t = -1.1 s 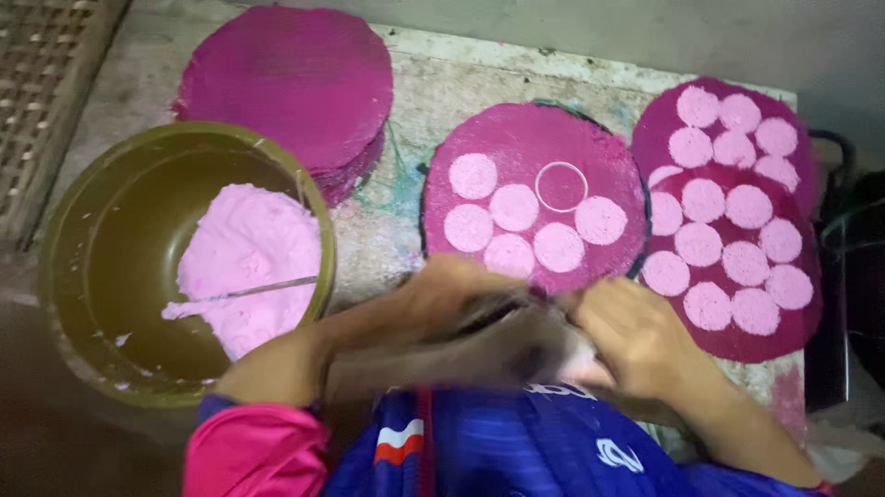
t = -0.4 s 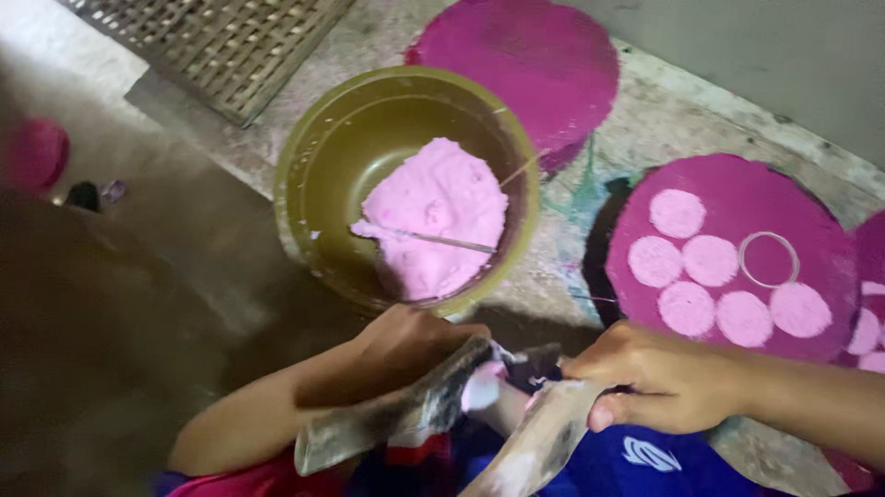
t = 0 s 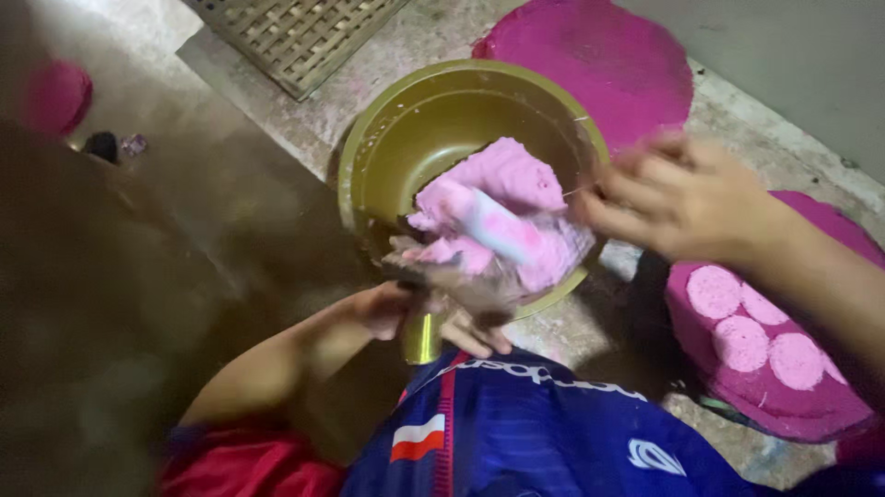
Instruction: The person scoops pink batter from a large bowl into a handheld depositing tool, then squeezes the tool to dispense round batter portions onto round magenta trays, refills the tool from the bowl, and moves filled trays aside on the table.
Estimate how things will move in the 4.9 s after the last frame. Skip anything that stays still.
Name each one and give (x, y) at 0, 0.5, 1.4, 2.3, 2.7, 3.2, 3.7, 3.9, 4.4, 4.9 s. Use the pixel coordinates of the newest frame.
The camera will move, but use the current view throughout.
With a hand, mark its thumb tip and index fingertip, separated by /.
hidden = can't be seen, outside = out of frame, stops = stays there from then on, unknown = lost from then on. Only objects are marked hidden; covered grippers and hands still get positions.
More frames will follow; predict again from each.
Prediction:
wooden lever batter press: (449, 269) (362, 197) (449, 229) (430, 209) (425, 195) (463, 220) (451, 207) (402, 168) (416, 151) (373, 112)
flat metal spatula: (490, 234) (489, 212) (536, 220) (533, 224) (529, 223) (541, 237) (507, 220) (504, 175) (501, 170) (451, 240)
left hand: (428, 290)/(465, 283) (394, 205)/(384, 193) (463, 238)/(458, 192) (451, 220)/(451, 173) (446, 207)/(452, 178) (478, 219)/(483, 186) (466, 204)/(473, 191) (445, 175)/(444, 172) (446, 166)/(427, 131) (411, 153)/(411, 143)
right hand: (623, 203)/(587, 196) (483, 226)/(491, 214) (555, 239)/(540, 217) (591, 253)/(572, 230) (580, 251)/(557, 228) (520, 252)/(513, 234) (519, 245)/(515, 229) (560, 231)/(549, 176) (528, 204)/(506, 172) (486, 229)/(472, 185)

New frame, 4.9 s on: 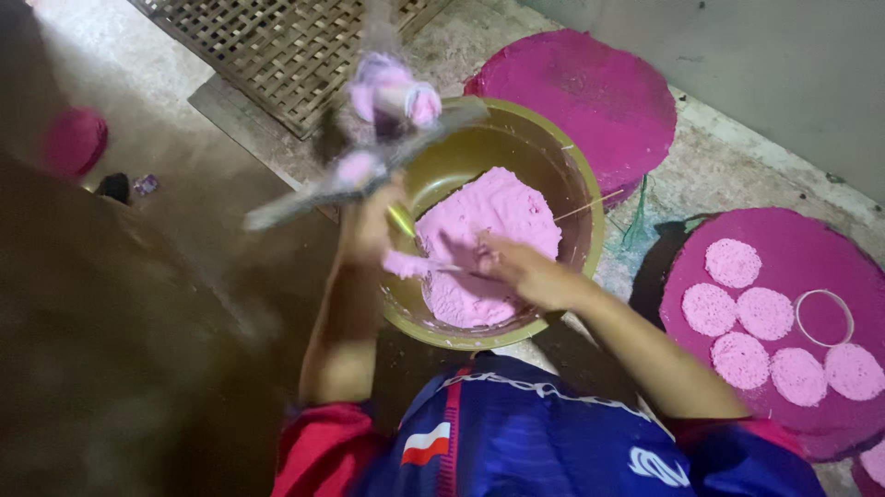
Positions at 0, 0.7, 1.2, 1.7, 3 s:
wooden lever batter press: (371, 149) (656, 449) (789, 437) outside (883, 413)
flat metal spatula: (449, 268) (450, 309) stops
round magenta tray with batter rounds: (779, 329) (779, 329) (779, 329) (792, 349) (826, 350)
left hand: (408, 186)/(407, 176) (621, 431)/(660, 390) (727, 405)/(790, 354) (684, 362)/(672, 302) (806, 291)/(830, 285)
right hand: (481, 255)/(467, 213) outside outside/(765, 459) outside outside

